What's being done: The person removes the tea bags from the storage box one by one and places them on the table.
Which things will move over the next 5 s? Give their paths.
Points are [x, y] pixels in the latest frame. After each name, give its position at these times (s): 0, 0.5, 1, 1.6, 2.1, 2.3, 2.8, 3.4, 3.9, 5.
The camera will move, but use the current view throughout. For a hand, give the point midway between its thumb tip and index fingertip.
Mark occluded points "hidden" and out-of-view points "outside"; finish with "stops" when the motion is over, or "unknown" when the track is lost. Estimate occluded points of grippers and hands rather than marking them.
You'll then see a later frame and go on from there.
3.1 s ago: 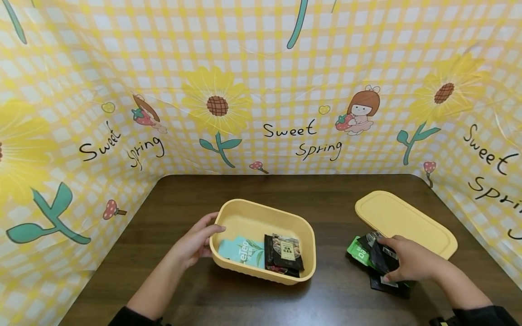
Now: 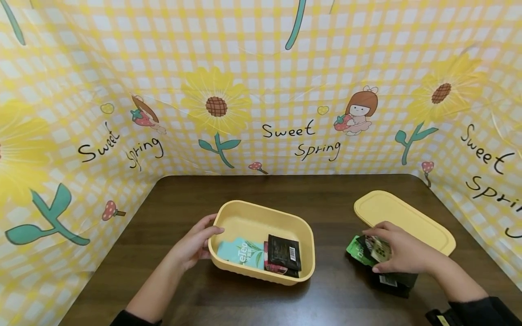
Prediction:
patterned tea bag with pale yellow label: [377, 248] [405, 270] [403, 273] [408, 274] [417, 277] stops
black tea bag with barcode: [284, 253] [284, 253] [284, 253] [284, 253] [280, 252] [279, 253] [279, 252] [306, 229] [363, 247] [378, 249]
right hand: [356, 250] [382, 270] [381, 270] [305, 236] [269, 251] [268, 253] [269, 251] [294, 230] [350, 244] [356, 247]

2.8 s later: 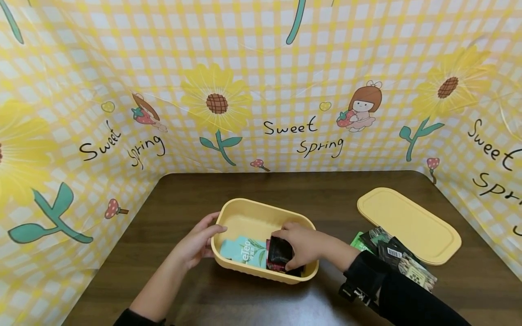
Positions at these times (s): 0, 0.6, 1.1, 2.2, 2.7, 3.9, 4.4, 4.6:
black tea bag with barcode: [281, 251] [308, 228] [367, 246] [382, 248] [405, 260] stops
red and black tea bag: [277, 265] [277, 265] [277, 265] [277, 265] [277, 265] [284, 256] [345, 240] [375, 248]
right hand: [271, 249] [297, 228] [353, 243] [359, 245] [278, 235] [272, 253] [330, 239] [359, 249]

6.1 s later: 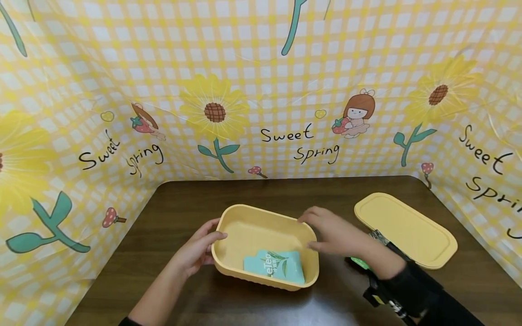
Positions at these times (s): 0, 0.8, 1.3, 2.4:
light teal tea bag: [275, 265] [268, 264] [283, 241] hidden
right hand: [294, 234] [268, 264] [284, 242] unknown

